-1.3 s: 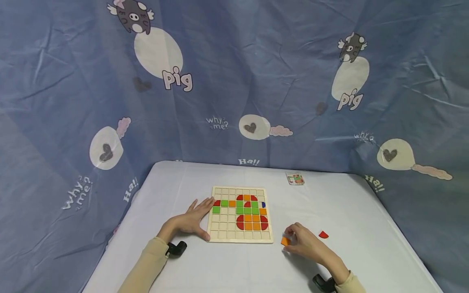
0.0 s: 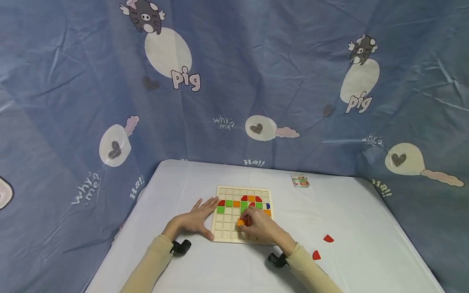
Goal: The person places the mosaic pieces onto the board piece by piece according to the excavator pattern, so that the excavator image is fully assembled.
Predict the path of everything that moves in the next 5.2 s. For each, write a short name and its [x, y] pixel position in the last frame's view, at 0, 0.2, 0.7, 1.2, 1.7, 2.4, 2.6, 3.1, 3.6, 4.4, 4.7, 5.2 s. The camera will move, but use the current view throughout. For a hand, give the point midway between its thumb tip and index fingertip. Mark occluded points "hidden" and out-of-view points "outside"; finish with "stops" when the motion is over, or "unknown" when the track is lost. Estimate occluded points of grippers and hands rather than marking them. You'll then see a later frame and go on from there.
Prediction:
orange square mosaic piece: [240, 223] [226, 219] [219, 217] stops
red quarter-circle mosaic piece: [316, 256] [316, 256] [316, 256] [316, 256] [316, 256] [316, 256] [317, 255] [314, 252] [262, 232] [219, 226] stops
right hand: [236, 224] [222, 221] [215, 217] [214, 217] [230, 220] [303, 250] [311, 255] [308, 254] [257, 234] [214, 227] stops

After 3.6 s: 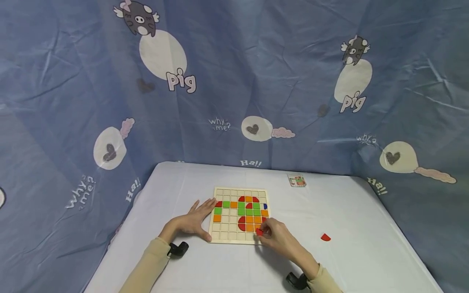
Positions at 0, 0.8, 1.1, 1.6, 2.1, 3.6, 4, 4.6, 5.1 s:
red quarter-circle mosaic piece: [259, 232] [216, 227] stops
red quarter-circle mosaic piece: [325, 238] [325, 238] [325, 238] [325, 238] [325, 238] [302, 229] [251, 226] [225, 226] [224, 226]
right hand: [254, 234] [211, 228] [211, 226] [212, 226] [265, 231] [295, 229] [245, 227] [218, 227] [218, 226]

